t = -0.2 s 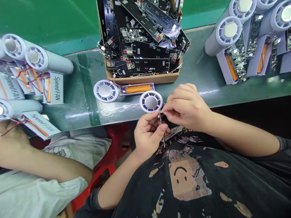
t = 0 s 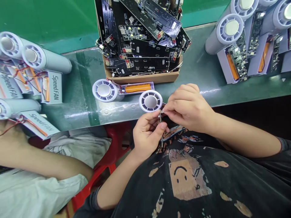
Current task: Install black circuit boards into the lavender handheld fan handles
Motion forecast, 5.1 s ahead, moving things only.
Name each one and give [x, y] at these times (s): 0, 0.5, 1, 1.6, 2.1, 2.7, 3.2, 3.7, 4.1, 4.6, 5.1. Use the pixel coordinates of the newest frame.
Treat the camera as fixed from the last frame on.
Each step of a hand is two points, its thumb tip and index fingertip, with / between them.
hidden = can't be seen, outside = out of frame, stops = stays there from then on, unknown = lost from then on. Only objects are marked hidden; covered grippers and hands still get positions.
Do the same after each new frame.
lavender handheld fan: [157, 102] [157, 102] [159, 103] [172, 108] [214, 82] [206, 78] [188, 93] [190, 90] [191, 91] [191, 95] [186, 94]
black circuit board: [161, 129] [162, 128] [178, 112] [181, 131] [227, 97] [212, 91] [193, 97] [202, 101] [199, 103] [203, 103] [193, 110]
left hand: [166, 124]/[161, 113] [166, 123]/[161, 113] [162, 145]/[162, 106] [171, 122]/[174, 120] [152, 87]/[157, 77] [145, 55]/[155, 45] [180, 101]/[192, 85] [187, 97]/[193, 94] [183, 103]/[196, 97] [185, 97]/[198, 94] [176, 110]/[191, 105]
right hand: [164, 107]/[164, 111] [163, 107]/[163, 110] [177, 117]/[178, 120] [176, 142]/[178, 135] [222, 97]/[214, 103] [205, 96]/[202, 97] [194, 104]/[187, 103] [206, 105]/[201, 108] [206, 107]/[199, 107] [200, 106]/[198, 109] [192, 113]/[189, 117]

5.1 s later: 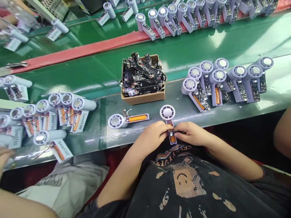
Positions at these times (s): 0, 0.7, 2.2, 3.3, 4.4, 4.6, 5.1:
lavender handheld fan: [169, 121] [166, 119] [166, 117] [157, 114] stops
black circuit board: [176, 133] [177, 124] [176, 117] [171, 118] [169, 115] stops
left hand: [163, 133]/[174, 128] [164, 124]/[167, 124] [160, 126]/[167, 119] [158, 128]/[158, 119] [154, 115]/[154, 115] [154, 113]/[155, 101] [153, 118]/[154, 115]
right hand: [175, 134]/[174, 138] [175, 125]/[178, 130] [174, 118]/[173, 114] [171, 121]/[167, 113] [168, 118]/[164, 112] stops

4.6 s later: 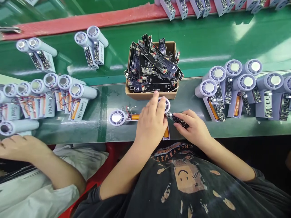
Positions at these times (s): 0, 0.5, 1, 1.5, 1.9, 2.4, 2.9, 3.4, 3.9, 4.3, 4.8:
lavender handheld fan: [165, 115] [164, 116] [168, 114] [172, 122] [172, 125] [174, 127] [176, 130] [195, 123] [204, 109] stops
black circuit board: [179, 121] [178, 121] [180, 120] [183, 128] [185, 130] [186, 129] [185, 131] [204, 130] [208, 126] [211, 122] [211, 122]
lavender handheld fan: [127, 117] [127, 117] [127, 117] [127, 117] [127, 117] [127, 117] [127, 117] [127, 117] [134, 118] [114, 127] [137, 151]
cardboard box of circuit boards: [152, 70] [152, 70] [152, 70] [152, 70] [152, 70] [152, 70] [152, 70] [152, 70] [152, 70] [154, 70] [135, 88]
left hand: [161, 115]/[165, 102] [159, 121]/[161, 117] [162, 125]/[165, 117] [167, 119]/[176, 112] [171, 127]/[174, 116] [176, 128]/[176, 120] [177, 130]/[176, 129] [161, 128]/[165, 126] [130, 121]/[135, 112] [112, 130]/[113, 121] [134, 148]/[142, 142]
right hand: [175, 123]/[172, 115] [175, 124]/[173, 115] [180, 123]/[177, 114] [183, 130]/[178, 122] [185, 133]/[180, 125] [186, 133]/[183, 120] [194, 133]/[191, 126] [198, 131]/[201, 124] [174, 121]/[170, 112] [153, 97]/[152, 99] [131, 116]/[132, 115]

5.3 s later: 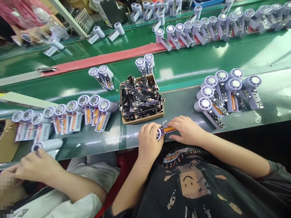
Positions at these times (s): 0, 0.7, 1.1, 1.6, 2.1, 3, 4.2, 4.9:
black circuit board: hidden [141, 93] [141, 96] [158, 147] [156, 141] [150, 145] [154, 140] [155, 139]
left hand: [160, 132]/[161, 126] [166, 130]/[168, 129] [150, 139]/[150, 133] [162, 150]/[160, 142] [161, 137]/[160, 135] [152, 145]/[151, 137] [155, 140]/[157, 131] [157, 138]/[155, 132]
right hand: [169, 134]/[166, 125] [153, 103]/[150, 101] [152, 96]/[152, 99] [170, 129]/[168, 127] [162, 134]/[161, 134] [159, 133]/[156, 134] [158, 133]/[161, 136] [158, 133]/[157, 134]

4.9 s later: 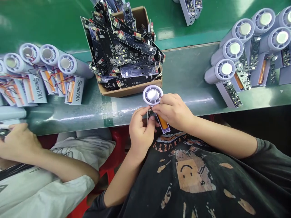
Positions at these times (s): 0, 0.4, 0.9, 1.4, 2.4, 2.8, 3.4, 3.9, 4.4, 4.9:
black circuit board: [150, 116] [144, 113] [147, 118] [149, 118] [150, 117] [148, 116] [154, 120] [152, 119] stops
left hand: [152, 116]/[150, 108] [154, 111]/[144, 106] [156, 109]/[147, 109] [151, 116]/[148, 112] [152, 117]/[149, 112] [152, 118]/[148, 111] [153, 116]/[150, 114] [153, 116]/[149, 112] [155, 116]/[150, 111] [156, 117]/[152, 112]
right hand: [154, 109]/[153, 110] [154, 112]/[151, 112] [155, 109]/[153, 109] [154, 108]/[156, 112] [165, 109]/[162, 108] [162, 111]/[156, 111] [157, 114]/[155, 114] [155, 108]/[156, 111] [157, 108]/[156, 113] [157, 108]/[159, 114]

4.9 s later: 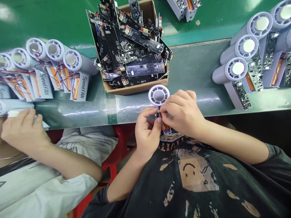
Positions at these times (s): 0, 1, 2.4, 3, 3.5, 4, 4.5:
lavender handheld fan: [162, 107] [162, 107] [162, 107] [162, 107] [162, 107] [168, 106] [187, 101]
black circuit board: [158, 118] [151, 120] [158, 116] [159, 122] [160, 123] [183, 121] [194, 113]
left hand: [161, 118]/[157, 112] [155, 117]/[155, 114] [159, 119]/[157, 109] [161, 128]/[161, 108] [162, 131]/[161, 108] [169, 121]/[168, 105] [187, 105]/[188, 107]
right hand: [163, 108]/[164, 114] [172, 113]/[168, 114] [162, 108]/[164, 112] [166, 107]/[165, 112] [165, 119]/[170, 116] [179, 121]/[179, 120] [197, 120]/[191, 118]

